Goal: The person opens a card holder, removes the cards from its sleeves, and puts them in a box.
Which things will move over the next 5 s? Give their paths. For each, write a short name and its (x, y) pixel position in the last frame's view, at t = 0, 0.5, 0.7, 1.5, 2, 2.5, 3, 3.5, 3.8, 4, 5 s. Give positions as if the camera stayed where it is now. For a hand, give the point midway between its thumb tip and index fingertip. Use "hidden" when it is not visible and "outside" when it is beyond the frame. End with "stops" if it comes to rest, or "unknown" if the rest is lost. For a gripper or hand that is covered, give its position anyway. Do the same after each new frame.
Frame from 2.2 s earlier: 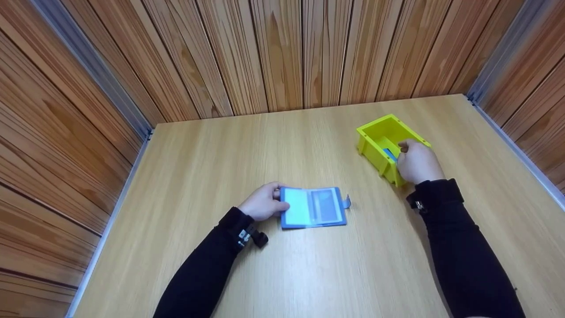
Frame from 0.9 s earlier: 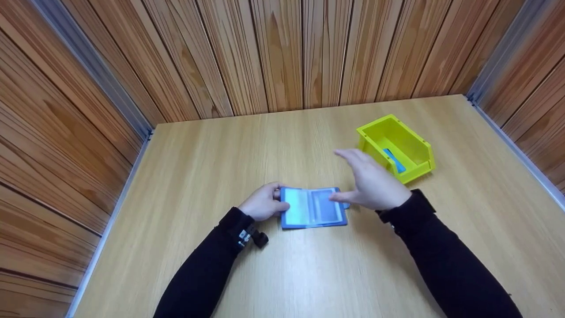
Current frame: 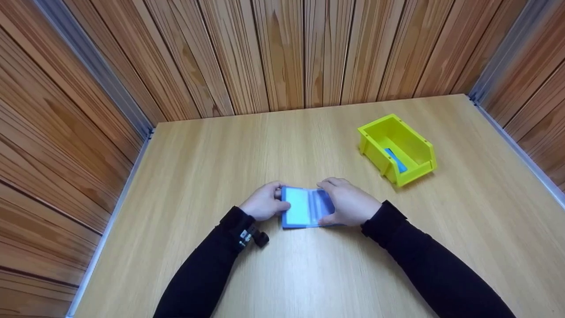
dark blue card: (324, 205) (324, 205) (324, 205) (325, 206) (323, 204) (310, 206) (296, 207) stops
right hand: (322, 203) (323, 205) (323, 205) (321, 202) (327, 185) (314, 189) (304, 226) (304, 227) (304, 224) (306, 212) (307, 201)

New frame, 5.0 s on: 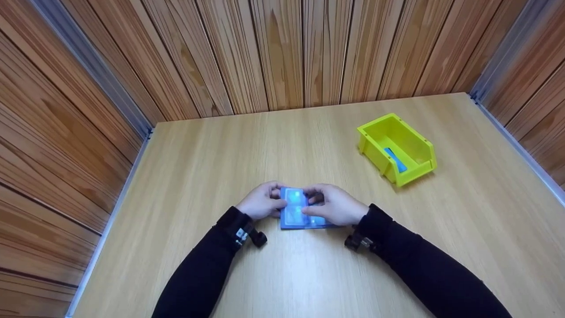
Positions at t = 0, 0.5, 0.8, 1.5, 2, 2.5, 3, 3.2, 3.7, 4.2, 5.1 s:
dark blue card: (297, 207) (297, 207) (298, 207) (300, 207) (313, 202) (339, 166) (388, 133) (398, 136) (391, 150) (395, 158) (395, 158)
right hand: (306, 201) (311, 200) (311, 202) (311, 203) (322, 194) (350, 156) (403, 124) (412, 126) (402, 145) (408, 134) (322, 197)

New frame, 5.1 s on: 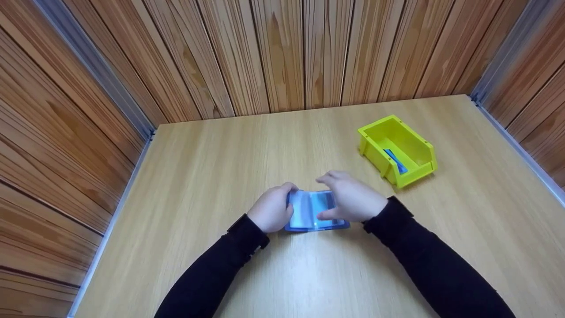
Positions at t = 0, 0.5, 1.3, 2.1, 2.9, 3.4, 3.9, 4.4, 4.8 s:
light blue card: (325, 208) (322, 208) (323, 206) (325, 206) (300, 206) stops
right hand: (322, 199) (323, 211) (323, 208) (327, 188) (303, 214) (301, 224) (301, 224) (313, 193) (311, 194)

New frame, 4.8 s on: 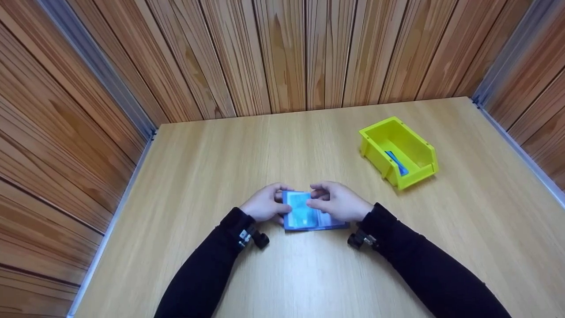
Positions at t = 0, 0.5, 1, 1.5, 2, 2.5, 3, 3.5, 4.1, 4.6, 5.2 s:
light blue card: (301, 210) (301, 208) (303, 209) (303, 209) (306, 209) (327, 192) (370, 148) (408, 140) (405, 155) (396, 162) (396, 161)
right hand: (312, 195) (311, 197) (315, 201) (314, 202) (317, 200) (337, 182) (385, 145) (421, 137) (417, 149) (408, 153) (405, 151)

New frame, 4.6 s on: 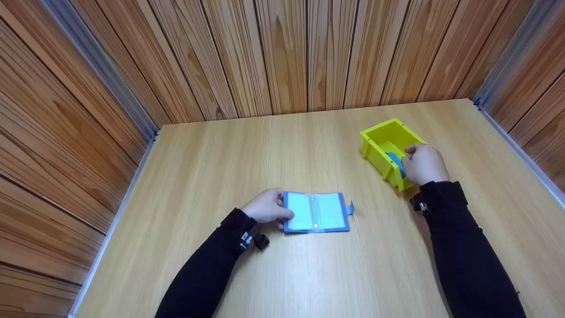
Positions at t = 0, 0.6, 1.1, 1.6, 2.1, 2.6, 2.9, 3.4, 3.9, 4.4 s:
right hand: (409, 155) (406, 152) (400, 133) (358, 161) (332, 203) (331, 210) (330, 210) (331, 209) (330, 209) (330, 199)

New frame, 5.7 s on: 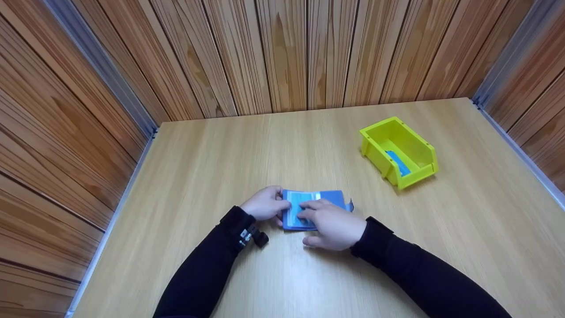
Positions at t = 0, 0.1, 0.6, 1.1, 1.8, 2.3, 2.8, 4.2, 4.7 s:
light blue card: (300, 209) (300, 209) (301, 209) (302, 209) (303, 210) (303, 210) (305, 211) (331, 182) (352, 161)
right hand: (304, 229) (304, 229) (305, 219) (309, 201) (313, 198) (314, 202) (317, 205) (342, 173) (365, 153)

